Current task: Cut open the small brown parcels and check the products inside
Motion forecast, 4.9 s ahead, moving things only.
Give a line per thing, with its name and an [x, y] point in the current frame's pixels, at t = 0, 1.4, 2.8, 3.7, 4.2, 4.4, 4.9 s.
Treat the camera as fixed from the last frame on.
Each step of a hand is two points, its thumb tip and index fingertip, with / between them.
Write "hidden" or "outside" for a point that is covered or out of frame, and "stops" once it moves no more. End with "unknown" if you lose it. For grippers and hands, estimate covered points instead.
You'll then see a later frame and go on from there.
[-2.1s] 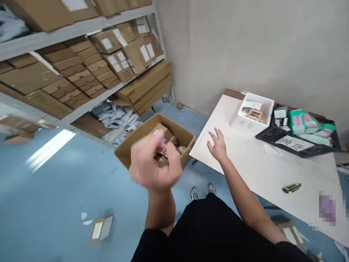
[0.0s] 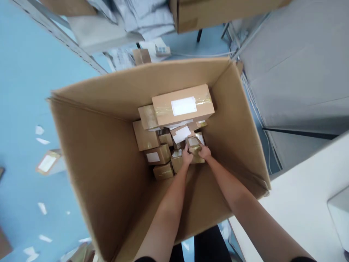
small brown cardboard parcel: [195, 148] outside outside outside outside outside outside
left hand: [194, 153]/[189, 143] outside outside outside outside outside outside
right hand: [198, 152]/[199, 144] outside unknown

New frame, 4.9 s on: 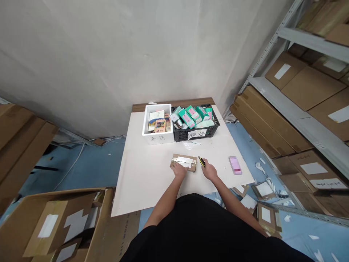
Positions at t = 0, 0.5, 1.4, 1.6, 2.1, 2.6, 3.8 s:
small brown cardboard parcel: [184, 162] [186, 162] [186, 162] [188, 163] [177, 163] [171, 163] [172, 167]
black and yellow utility knife: [202, 163] [202, 164] [201, 169] [205, 165] [186, 150] [185, 155] [184, 166]
left hand: [187, 167]/[179, 163] [186, 169]/[185, 160] [187, 169]/[186, 160] [184, 163]/[184, 158] [174, 173]/[173, 167] [174, 172]/[174, 165] [177, 171]/[177, 161]
right hand: [203, 167]/[203, 161] [203, 168]/[202, 163] [203, 173]/[202, 167] [203, 168]/[208, 164] [182, 156]/[190, 149] [182, 162]/[190, 155] [189, 169]/[186, 164]

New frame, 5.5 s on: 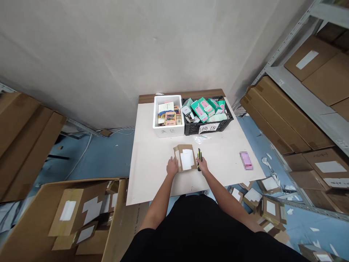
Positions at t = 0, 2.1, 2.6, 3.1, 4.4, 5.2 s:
black and yellow utility knife: hidden [191, 170] [186, 154] [183, 155] [197, 151] [200, 154]
left hand: [178, 161]/[176, 155] [181, 163]/[178, 151] [186, 162]/[181, 153] stops

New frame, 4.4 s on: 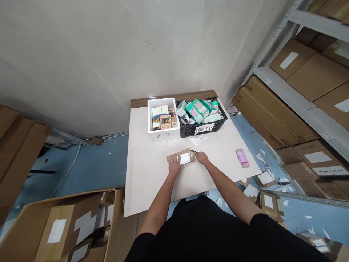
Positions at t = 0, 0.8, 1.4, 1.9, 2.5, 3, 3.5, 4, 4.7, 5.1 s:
black and yellow utility knife: [195, 153] [198, 155] [197, 158] [197, 159] [194, 155] [198, 157] [188, 151] [193, 163] [199, 161] [198, 160]
left hand: [182, 164]/[180, 156] [182, 164]/[180, 156] [182, 165]/[181, 156] [182, 164]/[180, 156] [182, 165]/[180, 156] [183, 164]/[181, 156] [176, 172]/[174, 164] [178, 169]/[180, 158] [186, 168]/[186, 160] [186, 168]/[186, 159]
right hand: [194, 153]/[196, 158] [198, 156]/[200, 160] [198, 158]/[200, 161] [197, 160]/[199, 163] [194, 156]/[196, 157] [198, 160]/[199, 162] [183, 157]/[188, 152] [189, 165]/[194, 164] [200, 163]/[200, 163] [199, 164]/[199, 162]

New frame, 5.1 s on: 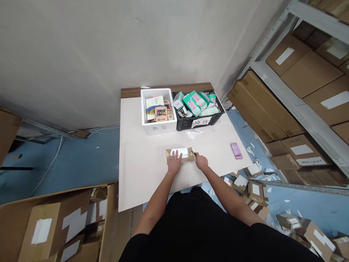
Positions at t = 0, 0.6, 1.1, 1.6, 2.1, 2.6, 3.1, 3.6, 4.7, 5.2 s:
small brown cardboard parcel: [180, 155] [180, 155] [180, 155] [184, 156] [193, 157] [192, 157] [193, 157] [193, 157] [194, 159] [192, 156]
black and yellow utility knife: [195, 154] [195, 155] [204, 173] [210, 150] [213, 152] stops
left hand: [182, 162]/[182, 154] [183, 162]/[182, 154] [181, 157]/[179, 149] [183, 154]/[177, 149] [191, 158]/[186, 161] [189, 156]/[188, 162] [187, 157]/[186, 163] [193, 165]/[194, 160] [199, 171]/[197, 172] [196, 168]/[194, 169]
right hand: [196, 158]/[196, 156] [194, 161]/[195, 160] [204, 167]/[204, 171] [209, 156]/[208, 152] [199, 158]/[197, 150] [195, 161]/[197, 148] [203, 157]/[198, 149] [202, 158]/[199, 154] [186, 162]/[185, 150] [191, 153]/[189, 151]

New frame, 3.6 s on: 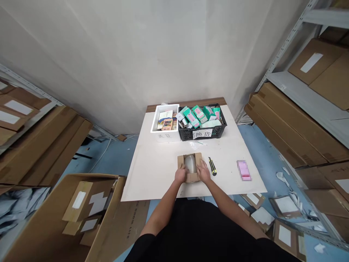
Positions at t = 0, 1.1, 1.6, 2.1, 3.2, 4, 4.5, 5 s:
small brown cardboard parcel: [190, 167] [190, 169] [189, 166] [156, 167] [154, 165] stops
clear bubble wrap sheet: [190, 164] [189, 166] [187, 164] [183, 166] [195, 162] [202, 167] [199, 164] [191, 167]
green and yellow product packet: hidden hidden hidden hidden [180, 162] [180, 162] [190, 163] [188, 170]
left hand: [186, 174]/[189, 170] [191, 182]/[190, 183] [189, 178]/[188, 179] [159, 178]/[158, 178] [188, 180]/[189, 173] [193, 178]/[195, 172] [191, 174]/[193, 165] [176, 178]/[173, 172]
right hand: [198, 169]/[196, 165] [185, 171]/[186, 160] [188, 163]/[186, 160] [190, 160]/[186, 153] [208, 171]/[209, 161] [220, 173]/[222, 167] [205, 178]/[202, 169] [202, 179]/[201, 170]

